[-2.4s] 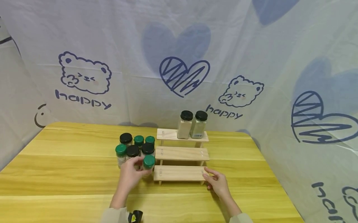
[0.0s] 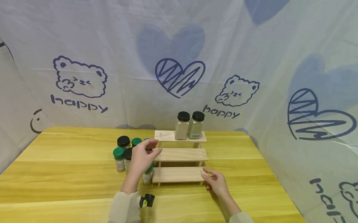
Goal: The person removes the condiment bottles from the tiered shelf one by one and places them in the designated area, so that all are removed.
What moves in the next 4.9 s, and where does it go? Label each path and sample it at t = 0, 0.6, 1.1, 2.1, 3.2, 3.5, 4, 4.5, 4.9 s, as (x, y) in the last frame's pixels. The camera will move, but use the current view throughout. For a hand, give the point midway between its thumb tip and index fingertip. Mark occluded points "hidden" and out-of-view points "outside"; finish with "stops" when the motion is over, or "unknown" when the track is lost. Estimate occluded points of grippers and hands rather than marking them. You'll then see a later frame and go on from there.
black-capped jar of tan powder: (182, 126) (182, 126) (182, 126) (181, 129) (181, 143) (180, 151) (175, 159) (166, 168) (160, 173)
left hand: (160, 143) (174, 126) (182, 119) (181, 124) (181, 139) (179, 144) (174, 153) (167, 162) (160, 167)

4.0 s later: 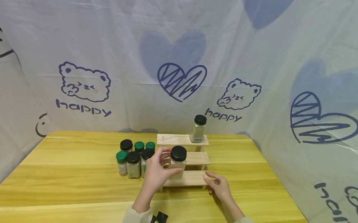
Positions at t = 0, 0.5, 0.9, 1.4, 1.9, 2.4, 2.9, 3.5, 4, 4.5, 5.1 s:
black-capped jar of tan powder: (177, 162) (169, 171) (162, 176) (149, 180) (137, 179) stops
left hand: (177, 157) (169, 165) (162, 170) (150, 174) (139, 172) (137, 169) (137, 171) (137, 172) (136, 171) (133, 170) (132, 168)

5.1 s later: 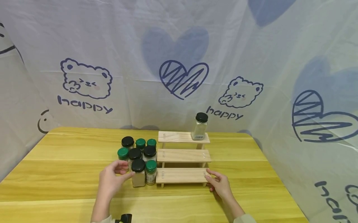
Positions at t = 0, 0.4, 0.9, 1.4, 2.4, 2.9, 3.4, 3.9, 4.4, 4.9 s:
left hand: (133, 165) (140, 162) (152, 158) (162, 153) (182, 139) (189, 131) (194, 122) stops

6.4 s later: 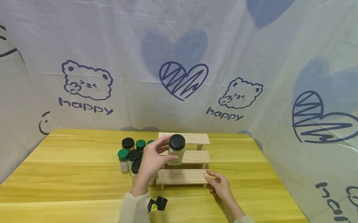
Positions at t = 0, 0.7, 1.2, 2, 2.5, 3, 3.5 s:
black-capped labeled jar of pale powder: (176, 149) (158, 157) (144, 160) (115, 165) (115, 169) (120, 172) (122, 173)
left hand: (175, 145) (156, 152) (143, 154) (115, 158) (115, 162) (120, 165) (122, 167)

